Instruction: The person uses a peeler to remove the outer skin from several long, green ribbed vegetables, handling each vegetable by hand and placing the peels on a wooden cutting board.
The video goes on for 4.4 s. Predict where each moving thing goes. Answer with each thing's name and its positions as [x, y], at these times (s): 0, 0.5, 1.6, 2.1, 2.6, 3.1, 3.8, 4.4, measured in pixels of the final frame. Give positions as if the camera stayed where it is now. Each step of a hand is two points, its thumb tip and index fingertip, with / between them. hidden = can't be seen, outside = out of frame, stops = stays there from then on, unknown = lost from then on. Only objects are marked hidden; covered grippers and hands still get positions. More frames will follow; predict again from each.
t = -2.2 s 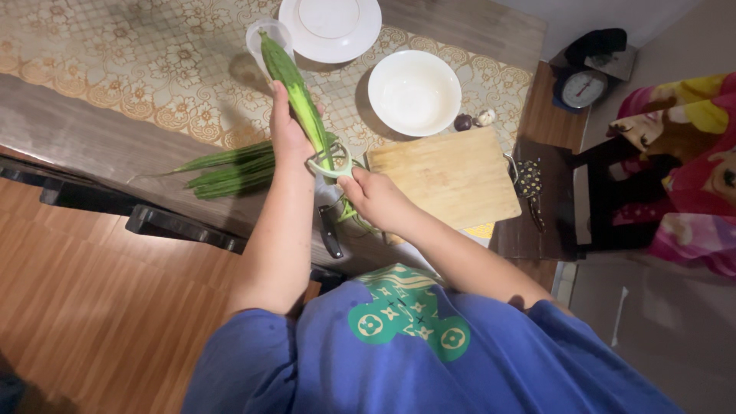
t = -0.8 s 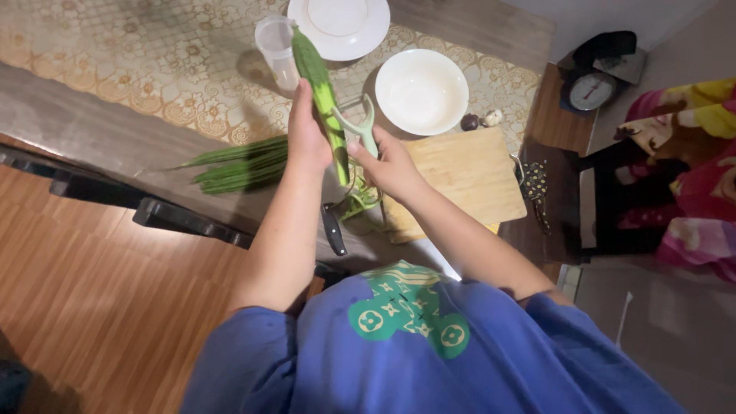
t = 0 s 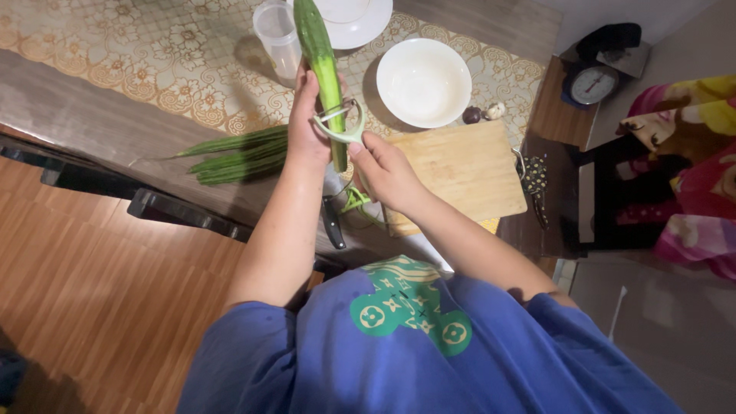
long green ridged gourd: [328, 80] [322, 78] [311, 88] [329, 98] [325, 94] [313, 90] [293, 91] [326, 90]
pale green Y-shaped peeler: [350, 135] [350, 149] [358, 146] [351, 94] [349, 120] [348, 147] [355, 187] [351, 132]
left hand: [310, 75]/[313, 49] [307, 71]/[313, 46] [287, 69]/[314, 68] [307, 80]/[324, 75] [303, 74]/[318, 71] [289, 71]/[313, 72] [257, 70]/[285, 71] [306, 72]/[324, 70]
right hand: [353, 146]/[353, 162] [356, 157]/[358, 175] [367, 150]/[369, 172] [352, 106]/[352, 118] [347, 131]/[352, 140] [347, 159]/[351, 165] [355, 194]/[361, 200] [354, 141]/[355, 159]

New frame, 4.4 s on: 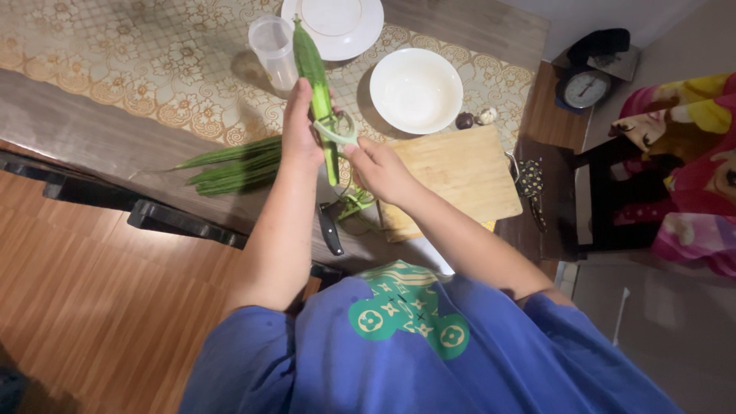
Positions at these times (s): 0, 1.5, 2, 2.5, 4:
long green ridged gourd: [320, 98] [288, 92] [309, 98] [328, 108] [307, 98]
pale green Y-shaped peeler: [345, 138] [348, 192] [358, 150] [344, 115] [353, 177]
left hand: [300, 81]/[317, 78] [257, 75]/[290, 76] [285, 75]/[313, 78] [308, 85]/[324, 87] [280, 76]/[305, 77]
right hand: [348, 147]/[350, 165] [351, 198]/[358, 211] [363, 152]/[360, 175] [344, 125]/[349, 131] [352, 185]/[359, 191]

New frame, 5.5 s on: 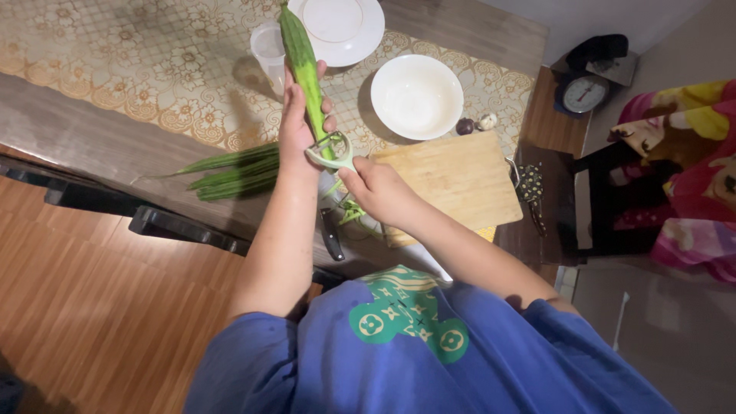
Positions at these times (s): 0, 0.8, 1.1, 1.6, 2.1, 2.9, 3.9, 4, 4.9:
long green ridged gourd: [309, 85] [285, 88] [293, 90] [292, 89] [299, 87] [310, 96] [304, 96] [302, 97] [333, 109]
pale green Y-shaped peeler: [342, 161] [347, 191] [345, 175] [352, 185] [346, 175] [345, 128] [356, 159] [361, 174] [355, 116]
left hand: [293, 85]/[288, 54] [264, 80]/[260, 58] [277, 81]/[271, 61] [271, 83]/[274, 65] [287, 83]/[287, 64] [290, 89]/[308, 78] [286, 84]/[288, 81] [286, 83]/[287, 85] [314, 98]/[316, 92]
right hand: [341, 172]/[350, 180] [348, 200]/[355, 205] [349, 188]/[355, 192] [351, 194]/[358, 199] [347, 186]/[354, 193] [344, 141]/[355, 153] [354, 166]/[361, 170] [359, 182]/[370, 184] [354, 124]/[368, 140]

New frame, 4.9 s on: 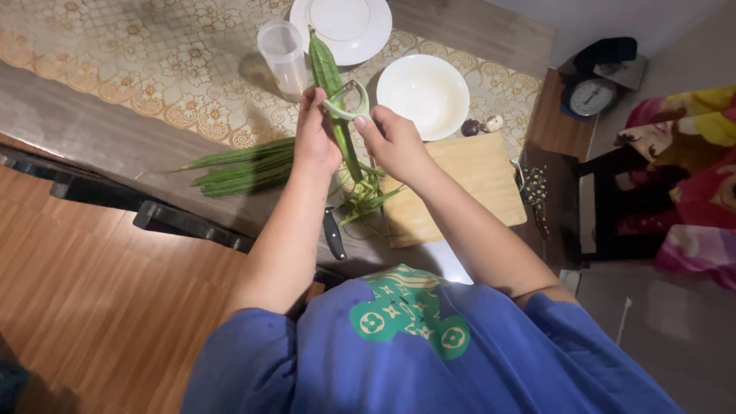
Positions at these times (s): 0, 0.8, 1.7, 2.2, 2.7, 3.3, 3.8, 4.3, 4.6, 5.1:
long green ridged gourd: [336, 106] [327, 108] [305, 99] [312, 104] [334, 108] [323, 104] [309, 103] [324, 110] stops
pale green Y-shaped peeler: [358, 113] [352, 136] [363, 183] [369, 163] [352, 117] [357, 151] [367, 187] [383, 135] [387, 132] [361, 133]
left hand: [318, 94]/[319, 88] [306, 93]/[311, 85] [278, 83]/[296, 72] [287, 81]/[314, 86] [315, 92]/[317, 90] [299, 83]/[316, 80] [281, 81]/[304, 86] [300, 85]/[319, 83] [299, 86]/[317, 79] [296, 85]/[307, 78]
right hand: [357, 121]/[371, 138] [352, 146]/[364, 157] [365, 187]/[377, 193] [376, 160]/[375, 183] [350, 126]/[368, 140] [357, 159]/[371, 168] [369, 193]/[378, 198] [357, 162]/[364, 152] [357, 157]/[376, 151] [346, 148]/[354, 134]

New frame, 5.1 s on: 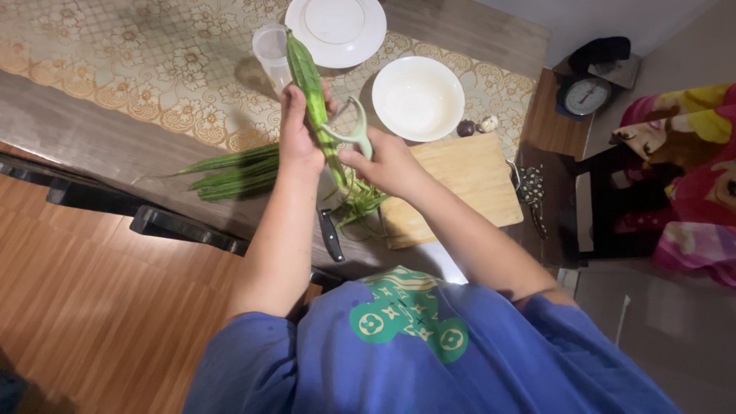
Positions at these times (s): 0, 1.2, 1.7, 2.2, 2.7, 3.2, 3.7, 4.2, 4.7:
long green ridged gourd: [317, 112] [307, 103] [357, 131] [341, 93] [332, 84] [333, 80] [316, 82] [297, 92] [327, 80]
pale green Y-shaped peeler: [358, 136] [378, 178] [397, 115] [386, 133] [368, 127] [359, 130] [348, 154] [345, 176] [354, 130]
left hand: [292, 90]/[304, 83] [284, 93]/[290, 80] [345, 116]/[368, 116] [335, 106]/[368, 102] [322, 105]/[352, 95] [320, 105]/[335, 103] [307, 101]/[323, 101] [291, 105]/[312, 102] [321, 102]/[337, 89]
right hand: [343, 152]/[350, 138] [374, 196]/[385, 210] [399, 131]/[377, 95] [372, 137]/[359, 141] [370, 145]/[371, 149] [357, 144]/[369, 147] [347, 166]/[361, 170] [344, 187]/[346, 186] [352, 142]/[363, 145]

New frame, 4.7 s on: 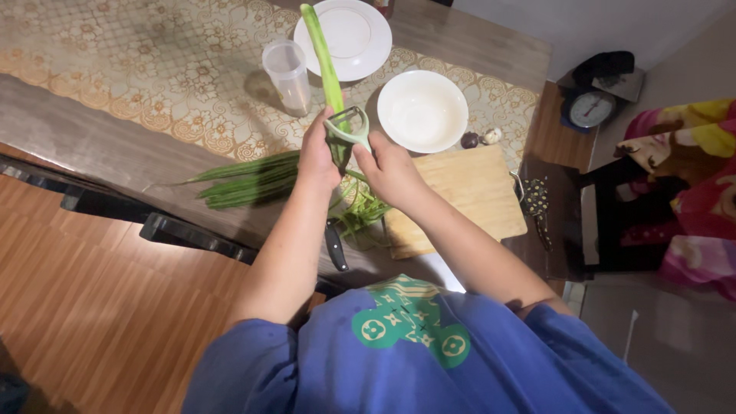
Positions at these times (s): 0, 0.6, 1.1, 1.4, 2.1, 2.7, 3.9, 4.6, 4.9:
long green ridged gourd: [332, 87] [314, 91] [302, 103] [297, 111] [294, 111] [311, 109] [335, 98] [319, 92] [331, 95]
pale green Y-shaped peeler: [358, 136] [349, 160] [346, 181] [346, 184] [353, 181] [366, 185] [376, 127] [381, 132] [374, 134]
left hand: [326, 109]/[342, 96] [313, 109]/[325, 110] [299, 108]/[315, 101] [294, 118]/[312, 121] [292, 118]/[311, 117] [304, 114]/[326, 117] [327, 113]/[343, 108] [311, 101]/[330, 86] [322, 107]/[338, 92]
right hand: [356, 148]/[367, 150] [349, 171]/[360, 174] [345, 191]/[350, 192] [344, 194]/[350, 197] [355, 189]/[357, 202] [367, 196]/[373, 199] [353, 156]/[367, 137] [376, 146]/[380, 148] [371, 149]/[372, 150]

